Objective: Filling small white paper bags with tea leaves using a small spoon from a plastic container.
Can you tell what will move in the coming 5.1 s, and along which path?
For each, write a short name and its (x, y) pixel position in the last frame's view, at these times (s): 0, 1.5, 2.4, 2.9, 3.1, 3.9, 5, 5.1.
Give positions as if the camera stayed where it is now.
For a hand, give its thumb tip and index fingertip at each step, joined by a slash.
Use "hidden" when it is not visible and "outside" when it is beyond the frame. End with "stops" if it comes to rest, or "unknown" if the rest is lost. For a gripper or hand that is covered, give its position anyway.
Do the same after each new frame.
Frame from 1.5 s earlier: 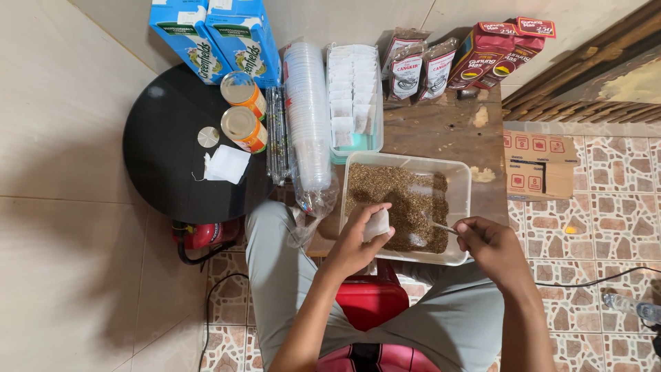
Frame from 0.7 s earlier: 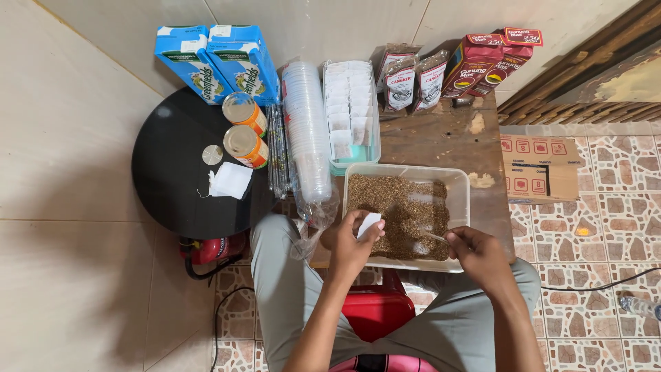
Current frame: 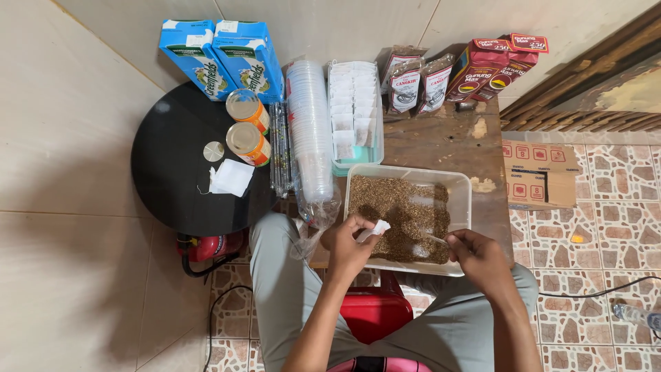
left hand: (378, 236)/(373, 230) (383, 231)/(382, 226) (379, 233)/(362, 207) (382, 229)/(363, 209) (383, 233)/(360, 210) (383, 232)/(360, 201) (393, 245)/(387, 228) (392, 249)/(392, 231)
right hand: (454, 240)/(444, 241) (456, 241)/(446, 243) (452, 244)/(443, 246) (451, 243)/(443, 245) (442, 239)/(436, 242) (446, 246)/(439, 247) (413, 236)/(415, 234) (399, 241)/(399, 234)

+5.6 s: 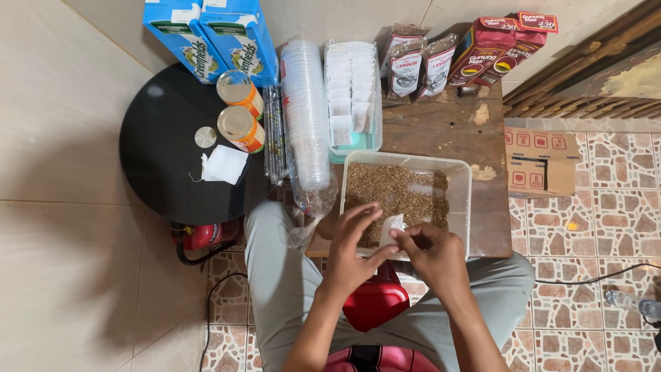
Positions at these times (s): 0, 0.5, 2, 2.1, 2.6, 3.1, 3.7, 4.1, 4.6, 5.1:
small white paper bag: (393, 230) (391, 237) (382, 244) (384, 245) (384, 246) (387, 243) stops
left hand: (395, 246)/(382, 210) (399, 259)/(399, 220) (374, 236)/(387, 216) (382, 236)/(392, 219) (391, 247)/(397, 221) (383, 245)/(395, 228) (375, 245)/(392, 226) (389, 252)/(398, 222) (395, 245)/(393, 226) (392, 241)/(391, 228)
right hand: (395, 238)/(400, 238) (391, 248)/(399, 246) (387, 247)/(384, 244) (385, 250)/(380, 246) (391, 241)/(396, 251) (395, 246)/(393, 251) (402, 241)/(395, 243) (401, 237)/(398, 239) (390, 243)/(396, 240) (389, 239)/(390, 246)

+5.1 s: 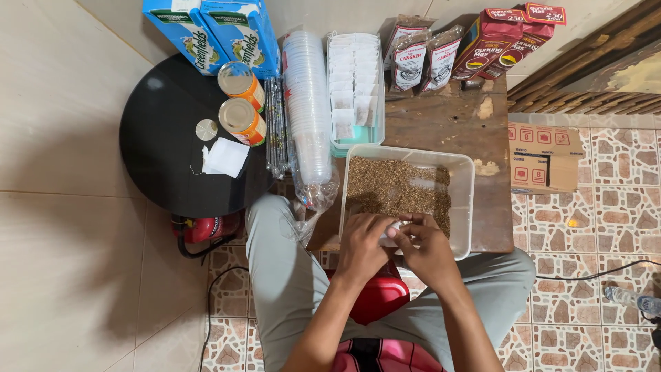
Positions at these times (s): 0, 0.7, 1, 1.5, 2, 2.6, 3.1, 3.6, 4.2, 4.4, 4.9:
small metal spoon: hidden hidden (418, 230) (414, 219) (404, 222) (425, 222) (415, 226) (399, 223) (408, 211) (397, 222) (425, 218)
small white paper bag: (391, 234) (365, 222) (365, 222) (369, 228) (369, 227) (378, 223) (381, 229) (384, 223) (345, 216) (346, 217) (362, 221)
left hand: (393, 235)/(393, 222) (394, 232)/(377, 209) (394, 231)/(379, 206) (395, 236)/(379, 211) (393, 231)/(378, 211) (395, 229)/(382, 209) (385, 235)/(384, 215) (407, 224)/(390, 211) (371, 213)/(352, 202) (372, 213)/(353, 203) (382, 216)/(367, 204)
right hand: (391, 233)/(392, 239) (430, 236)/(430, 226) (429, 232)/(429, 230) (424, 223)/(417, 218) (415, 228)/(409, 223) (450, 225)/(447, 221) (432, 232)/(430, 226) (405, 236)/(411, 233) (417, 215)/(420, 212) (399, 224)/(400, 219) (446, 217)/(444, 212)

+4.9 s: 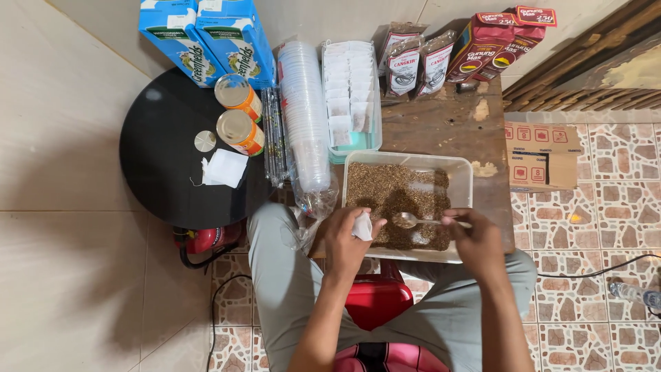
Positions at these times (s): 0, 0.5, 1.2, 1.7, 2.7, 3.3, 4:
small metal spoon: (426, 221) (426, 228) (405, 234) (428, 220) (428, 221) (427, 224) (410, 231)
small white paper bag: (362, 226) (379, 231) (391, 235) (368, 229) (360, 223) (386, 232) (384, 229)
left hand: (383, 221)/(367, 210) (389, 232)/(383, 216) (399, 233)/(393, 220) (393, 227)/(376, 220) (383, 220)/(364, 210) (392, 234)/(388, 217) (402, 230)/(389, 223)
right hand: (447, 220)/(445, 215) (451, 225)/(451, 219) (412, 238)/(421, 229) (455, 229)/(464, 221) (450, 216)/(453, 214) (451, 219)/(455, 214) (422, 243)/(428, 241)

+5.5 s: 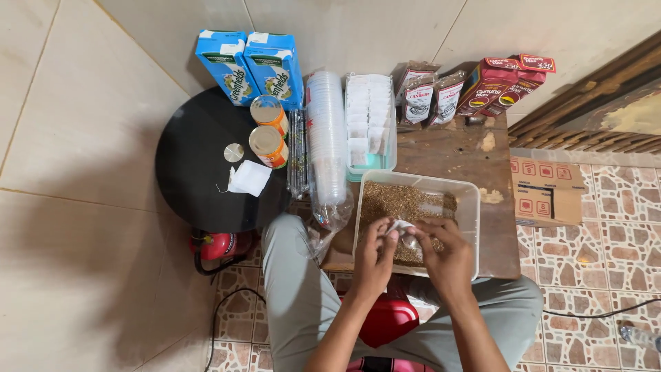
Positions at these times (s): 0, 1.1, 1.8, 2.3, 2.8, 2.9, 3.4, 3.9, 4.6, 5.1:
small white paper bag: (401, 230) (424, 225) (380, 145) (377, 144) (377, 148) (377, 149) (382, 139) stops
left hand: (395, 235)/(394, 221) (361, 173)/(363, 156) (359, 147)/(365, 103) (353, 148)/(364, 100) (352, 147)/(362, 99) (354, 149)/(362, 99) (353, 148)/(363, 99) (350, 146)/(361, 92) (350, 154)/(364, 101) (368, 140)/(366, 121)
right hand: (412, 231)/(413, 226) (434, 231)/(436, 223) (388, 143)/(385, 140) (380, 150)/(385, 139) (368, 171)/(371, 173) (367, 170)/(369, 170) (369, 153)/(378, 150) (368, 154)/(380, 152) (369, 166)/(375, 164) (384, 158)/(382, 154)

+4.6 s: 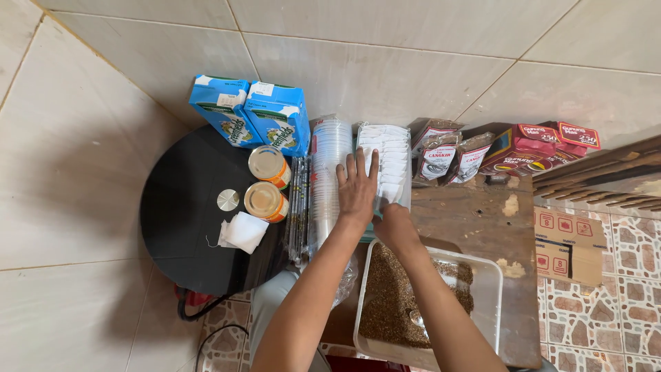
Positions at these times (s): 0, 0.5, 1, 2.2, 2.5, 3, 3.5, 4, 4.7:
small white paper bag: (246, 231) (246, 231) (248, 229) (219, 213) (199, 228) (405, 356) outside outside outside
left hand: (355, 209)/(374, 153) (378, 225)/(377, 203) (258, 246)/(244, 233) (212, 216)/(211, 217) (190, 231)/(192, 232) (392, 362)/(391, 355) outside outside outside
right hand: (374, 217)/(381, 213) (392, 220)/(390, 214) (463, 302)/(474, 300) (463, 353)/(469, 352) (474, 357)/(478, 353) (421, 371)/outside outside outside outside

